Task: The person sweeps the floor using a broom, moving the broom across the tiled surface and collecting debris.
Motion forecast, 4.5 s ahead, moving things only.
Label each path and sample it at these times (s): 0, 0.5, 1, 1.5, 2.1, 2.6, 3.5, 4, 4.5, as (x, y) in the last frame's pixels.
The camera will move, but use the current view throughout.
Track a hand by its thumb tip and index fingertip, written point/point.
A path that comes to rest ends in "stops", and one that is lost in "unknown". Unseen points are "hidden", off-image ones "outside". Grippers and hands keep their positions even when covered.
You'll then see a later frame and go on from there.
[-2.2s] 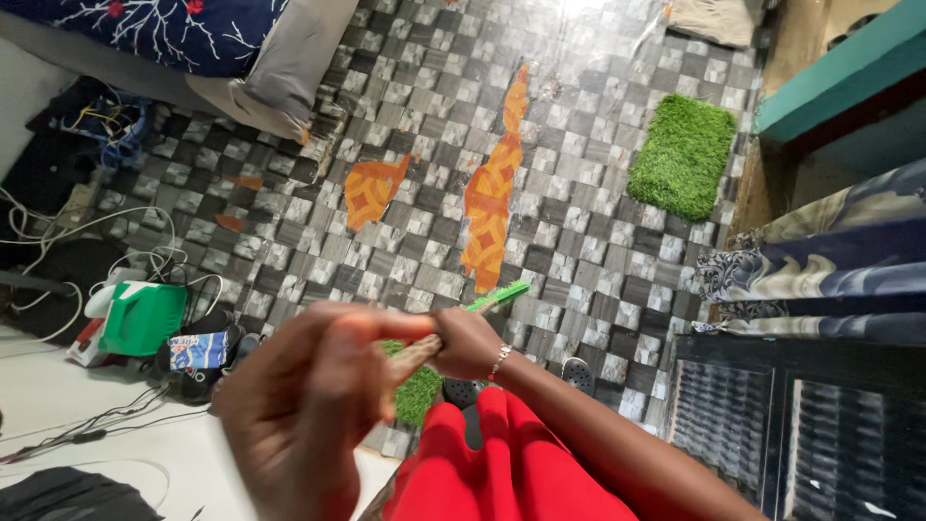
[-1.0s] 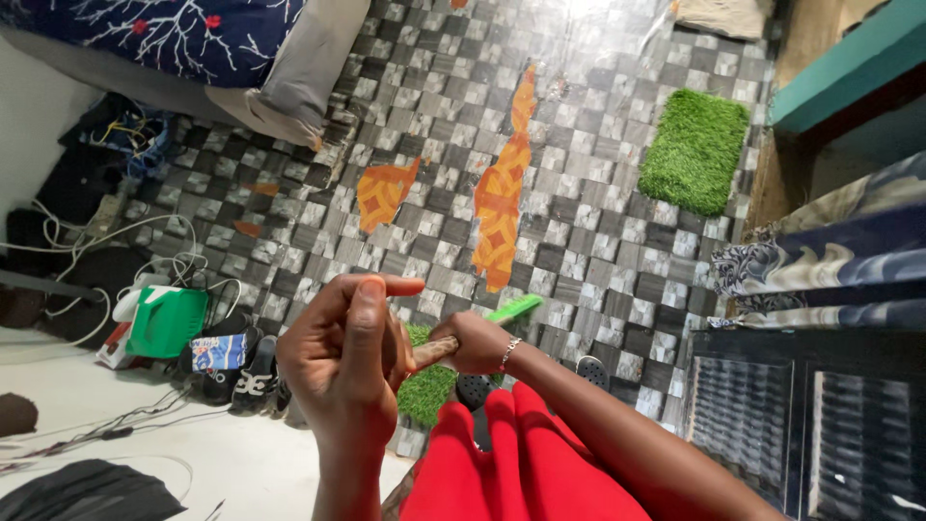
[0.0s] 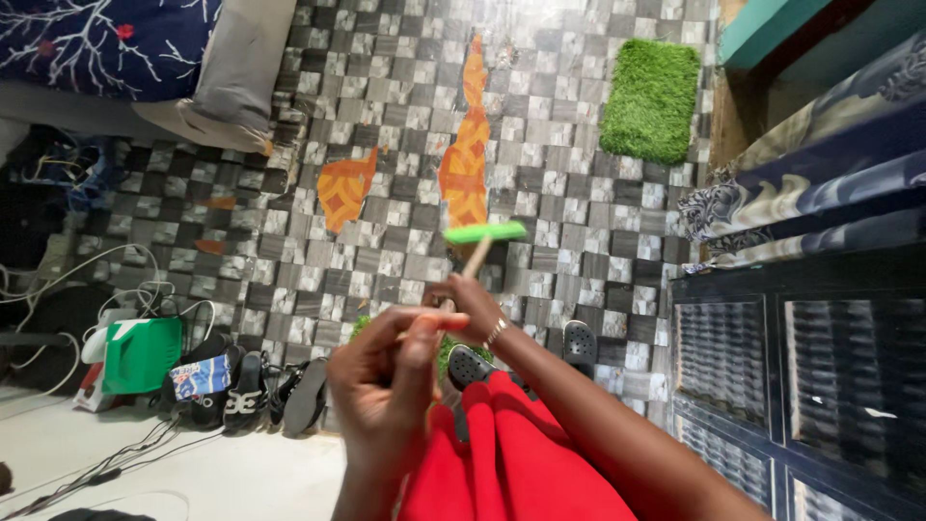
broom with green head and wooden handle: (469, 272) (497, 266) (520, 291) (464, 345) (481, 328) (505, 315) (534, 324) (551, 279) (562, 240)
left hand: (425, 324)/(451, 324) (513, 295)/(537, 297) (499, 322)/(520, 329) (399, 407)/(432, 421) (518, 386)/(539, 385) (420, 352)/(455, 359) (520, 368)/(543, 378) (598, 372)/(611, 380) (597, 173)/(613, 198)
right hand: (430, 320)/(426, 307) (469, 277)/(465, 263) (455, 322)/(461, 311) (439, 344)/(435, 336) (458, 328)/(460, 311) (496, 305)/(495, 298) (517, 315)/(516, 305) (513, 267)/(516, 268) (525, 253)/(531, 249)

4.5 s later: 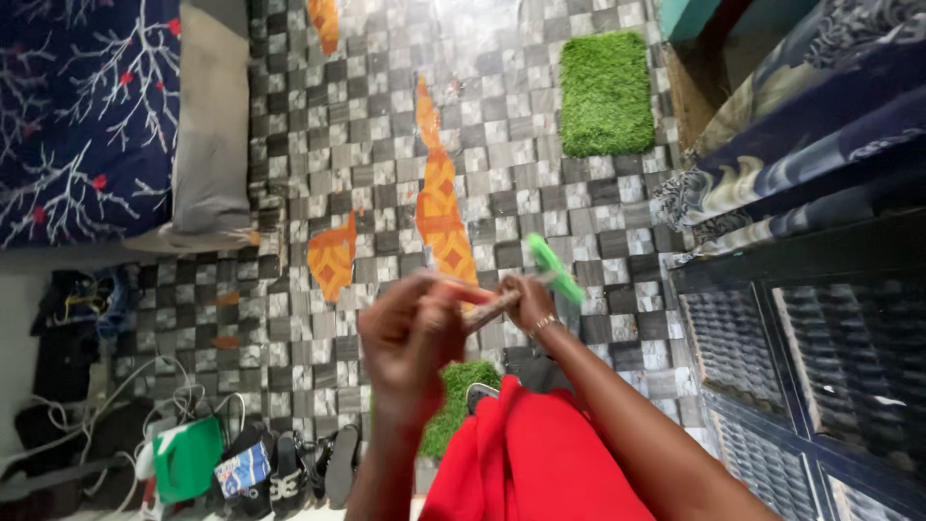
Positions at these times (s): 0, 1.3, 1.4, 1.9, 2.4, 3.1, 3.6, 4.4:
broom with green head and wooden handle: (505, 301) (619, 293) (625, 304) (586, 257) (584, 237) (586, 281) (517, 245) (636, 334)
left hand: (443, 289)/(475, 301) (624, 192)/(641, 226) (621, 208)/(631, 242) (563, 187)/(586, 224) (556, 157)/(570, 183) (541, 187)/(558, 219) (481, 146)/(501, 176) (623, 235)/(630, 265)
right hand: (500, 301)/(506, 296) (591, 299)/(595, 300) (605, 308)/(606, 309) (555, 262)/(559, 260) (576, 235)/(569, 243) (567, 290)/(568, 286) (509, 248)/(511, 247) (624, 342)/(626, 339)

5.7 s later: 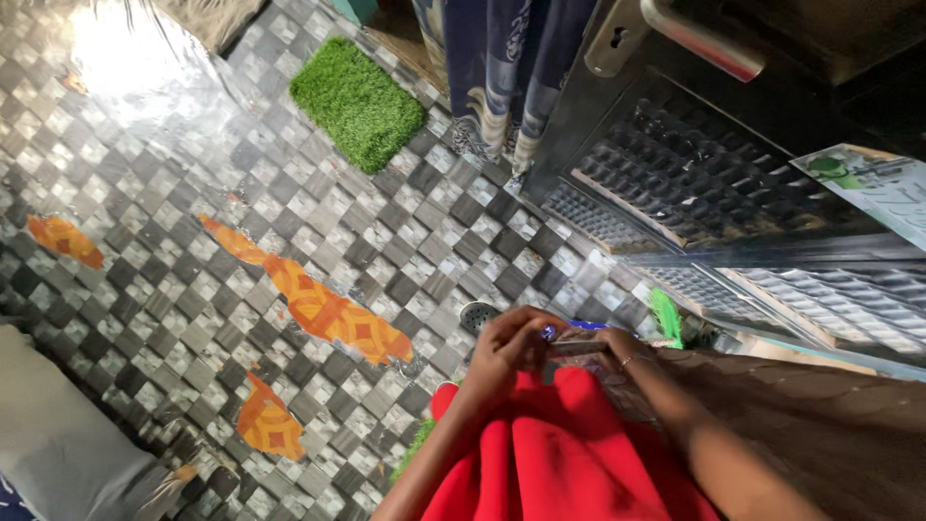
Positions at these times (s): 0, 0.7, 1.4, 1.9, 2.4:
broom with green head and wooden handle: (587, 346) (487, 335) (525, 329) (526, 344) (400, 417)
left hand: (541, 318)/(561, 325) (308, 327)/(344, 335) (415, 308)/(435, 293) (425, 343)/(451, 325) outside
right hand: (597, 361)/(600, 359) (513, 338)/(511, 334) (534, 307)/(539, 327) (540, 323)/(544, 326) (440, 372)/(435, 366)

